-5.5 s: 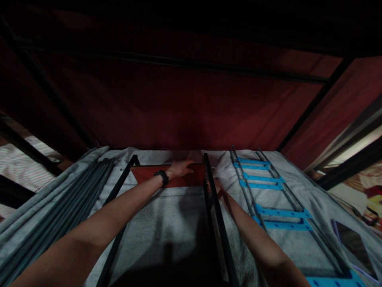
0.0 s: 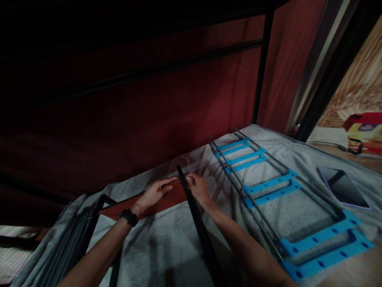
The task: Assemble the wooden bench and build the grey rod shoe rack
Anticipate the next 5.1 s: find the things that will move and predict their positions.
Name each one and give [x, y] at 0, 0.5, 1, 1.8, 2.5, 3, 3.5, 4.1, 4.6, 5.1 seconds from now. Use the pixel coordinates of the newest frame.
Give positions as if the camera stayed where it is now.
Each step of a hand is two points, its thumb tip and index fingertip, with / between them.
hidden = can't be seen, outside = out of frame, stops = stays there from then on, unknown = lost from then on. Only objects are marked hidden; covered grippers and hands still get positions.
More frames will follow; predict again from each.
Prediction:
reddish-brown wooden panel: [149, 203] [146, 204] [146, 207] [147, 207] [151, 208] [151, 209] [149, 209] [146, 210] stops
left hand: [174, 187]/[178, 179] [175, 187]/[178, 180] [149, 194]/[153, 181] [99, 217]/[105, 209] [93, 226]/[101, 222] [92, 225]/[97, 228] [90, 222]/[97, 224] [90, 229]/[91, 224] [86, 227]/[91, 227] [91, 223]/[94, 227]
right hand: [188, 178]/[183, 181] [188, 178]/[185, 184] [186, 178]/[186, 181] [142, 201]/[137, 198] [149, 200]/[147, 195] [147, 203]/[150, 196] unknown

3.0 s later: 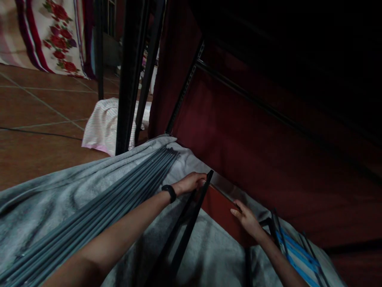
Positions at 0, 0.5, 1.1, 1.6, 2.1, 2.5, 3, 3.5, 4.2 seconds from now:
left hand: [205, 183]/[204, 187] [207, 180]/[204, 184] [205, 185]/[204, 181] [209, 183]/[203, 183] [207, 181]/[202, 183] [203, 178]/[200, 180] [203, 183]/[203, 182] [205, 179]/[205, 178] [205, 178]/[198, 182]

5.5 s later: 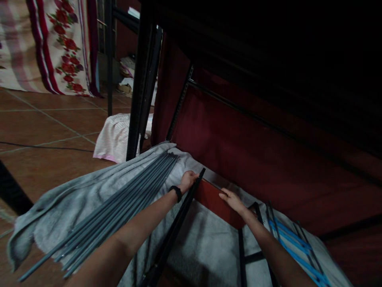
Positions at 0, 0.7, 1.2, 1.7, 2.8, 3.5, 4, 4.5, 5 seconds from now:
reddish-brown wooden panel: [220, 203] [220, 202] [220, 203] [220, 203] [227, 205] [229, 203] [238, 208] [240, 209] [237, 206]
left hand: [201, 176]/[197, 178] [201, 175]/[197, 177] [201, 175]/[198, 176] [202, 174]/[199, 176] [231, 198]/[237, 193] [256, 215]/[254, 214] [262, 220]/[255, 217] stops
right hand: [220, 194]/[219, 189] [220, 194]/[219, 189] [220, 194]/[218, 189] [220, 194]/[218, 189] [256, 198]/[251, 189] [267, 219]/[261, 219] [263, 216]/[259, 214] [261, 215]/[258, 219] [262, 218]/[258, 214]

